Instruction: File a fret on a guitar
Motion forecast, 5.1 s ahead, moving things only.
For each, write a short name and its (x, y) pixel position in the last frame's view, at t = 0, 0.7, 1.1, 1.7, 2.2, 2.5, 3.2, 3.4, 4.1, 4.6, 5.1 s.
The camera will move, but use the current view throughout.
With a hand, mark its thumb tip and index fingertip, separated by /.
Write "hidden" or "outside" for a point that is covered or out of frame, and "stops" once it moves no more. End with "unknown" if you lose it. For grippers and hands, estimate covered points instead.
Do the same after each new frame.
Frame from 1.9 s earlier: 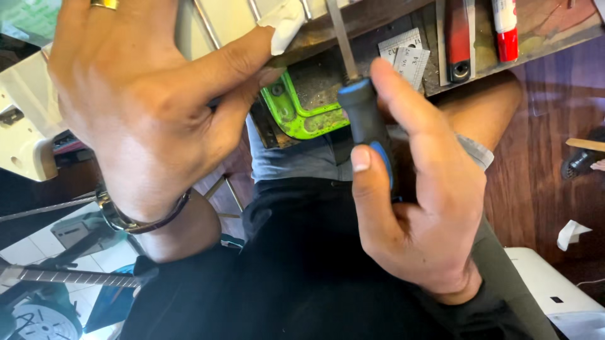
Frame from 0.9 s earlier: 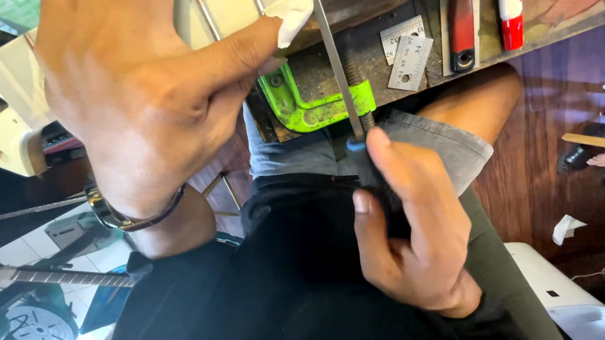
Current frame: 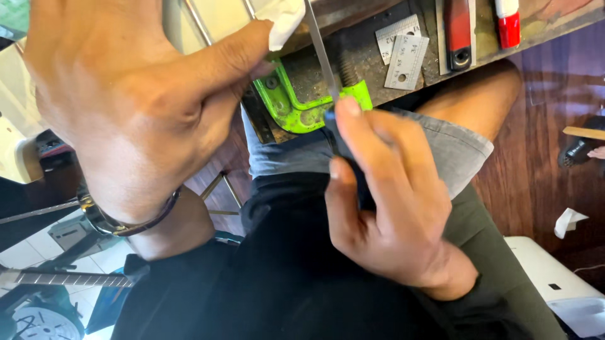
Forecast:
metal file with black and blue handle: (335, 113) (322, 84) (290, 23) (335, 46) (395, 150) (361, 148) (356, 152) (338, 148) (346, 162) (322, 123) (312, 65)
left hand: (245, 9)/(260, 32) (269, 16)/(255, 28) (265, 26)/(248, 19) (261, 56)/(237, 14) (267, 34)/(234, 13) (271, 34)/(241, 18) (268, 33)/(235, 36) (260, 25)/(232, 51) (233, 40)/(264, 38) (237, 29)/(263, 31) (251, 27)/(249, 18)
right hand: (342, 160)/(347, 109) (336, 149)/(347, 62) (314, 85)/outside (355, 108)/(358, 20) (395, 210)/(427, 138) (373, 207)/(390, 139) (361, 203)/(384, 149) (355, 190)/(355, 145) (363, 203)/(366, 160) (347, 179)/(336, 112) (314, 106)/(295, 51)

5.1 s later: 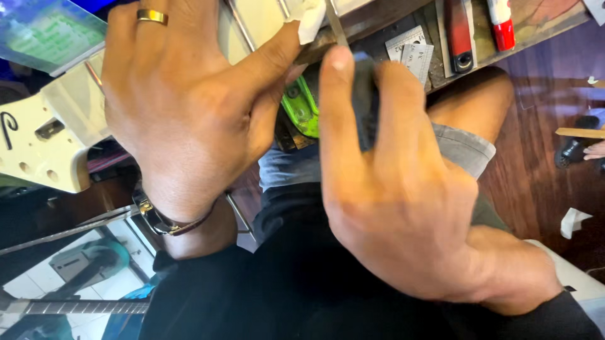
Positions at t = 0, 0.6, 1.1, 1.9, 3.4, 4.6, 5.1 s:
metal file with black and blue handle: (359, 59) (367, 34) (389, 219) (377, 267) (473, 219) (396, 109) (397, 110)
left hand: (297, 31)/(296, 23) (293, 48)/(296, 30) (294, 44)/(294, 19) (302, 50)/(295, 25) (281, 57)/(288, 30) outside outside
right hand: (362, 94)/(342, 47) (392, 103)/(394, 10) (378, 178)/(431, 253) (438, 233)/(454, 269) (528, 235)/(509, 249) (409, 122)/(396, 124) (409, 124)/(395, 125)

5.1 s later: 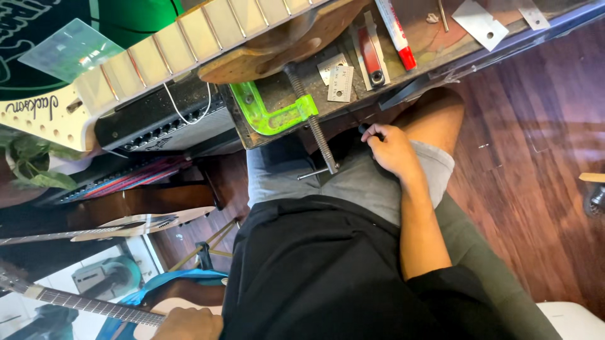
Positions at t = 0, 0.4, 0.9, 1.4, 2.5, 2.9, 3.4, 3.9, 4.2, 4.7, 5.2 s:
metal file with black and blue handle: (363, 128) (361, 127) (361, 127) (358, 129) (472, 174) (285, 117) (255, 51) (248, 46) (258, 75) (237, 33) (281, 104)
right hand: (374, 140)/(364, 142) (372, 138)/(362, 140) (372, 139)/(363, 142) (372, 140)/(362, 142) (432, 217)/(467, 162) (296, 159)/(288, 120) (268, 111)/(248, 51) (274, 99)/(253, 47) (266, 102)/(268, 69) (251, 75)/(253, 30) (291, 137)/(290, 102)

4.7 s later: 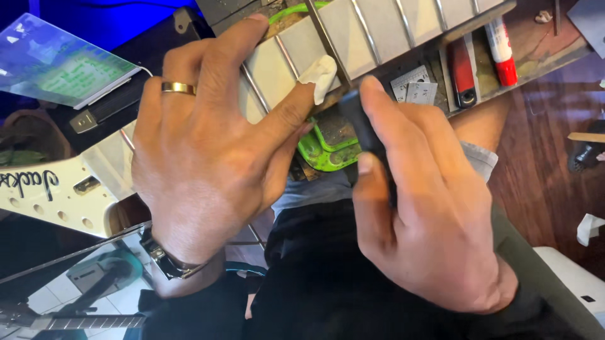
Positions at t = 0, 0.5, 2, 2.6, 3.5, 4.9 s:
metal file with black and blue handle: (351, 97) (393, 179) (534, 125) (530, 126) (532, 127) (351, 202)
left hand: (297, 102)/(307, 83) (306, 102)/(314, 92) (448, 233)/(442, 233) (449, 234)/(443, 236) (458, 271)/(455, 260) (281, 144)/(268, 130)
right hand: (377, 161)/(376, 95) (411, 224)/(412, 182) (503, 138)/(524, 124) (500, 139)/(521, 126) (505, 140)/(523, 127) (358, 255)/(364, 214)

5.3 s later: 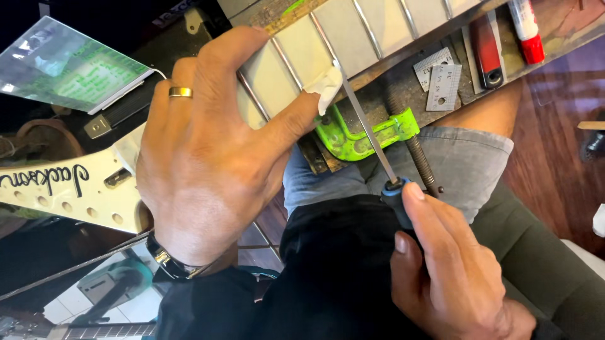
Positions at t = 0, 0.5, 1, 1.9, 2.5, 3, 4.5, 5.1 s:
metal file with black and blue handle: (395, 187) (379, 144) (357, 117) (383, 165) (392, 177) (364, 117) (358, 105) (390, 175)
left hand: (300, 95)/(309, 92) (285, 74)/(306, 82) (287, 77)/(307, 81) (311, 86)/(310, 90) (292, 82)/(305, 74) (288, 81)/(301, 79) (309, 102)/(304, 78) (303, 97)/(300, 85)
right hand: (409, 235)/(417, 193) (394, 181)/(376, 144) (376, 169)/(381, 110) (401, 212)/(405, 167) (411, 209)/(414, 162) (382, 164)/(385, 107) (380, 157)/(383, 94) (400, 204)/(397, 166)

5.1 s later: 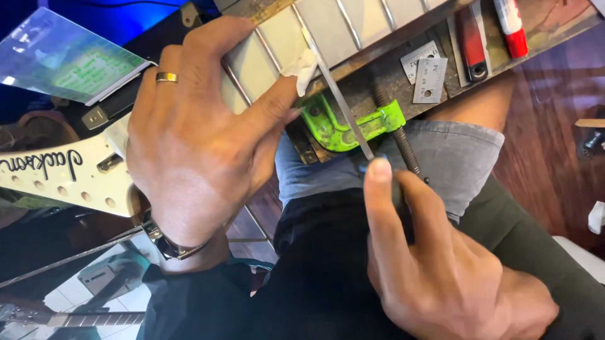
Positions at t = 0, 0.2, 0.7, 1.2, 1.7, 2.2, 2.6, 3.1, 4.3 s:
metal file with black and blue handle: (370, 162) (340, 90) (342, 85) (327, 80) (369, 162) (377, 171) (360, 154) (361, 140) (370, 160)
left hand: (289, 88)/(285, 76) (289, 91)/(280, 76) (286, 76)/(273, 57) (293, 79)/(283, 72) (294, 80)/(289, 73) (287, 80)/(287, 70) (296, 78)/(286, 75) (293, 78)/(284, 69) (287, 76)/(286, 68)
right hand: (378, 189)/(376, 153) (354, 143)/(337, 91) (354, 129)/(338, 63) (352, 137)/(349, 80) (384, 201)/(387, 160) (389, 204)/(395, 156) (375, 198)/(378, 147) (373, 179)/(381, 128) (359, 177)/(356, 142)

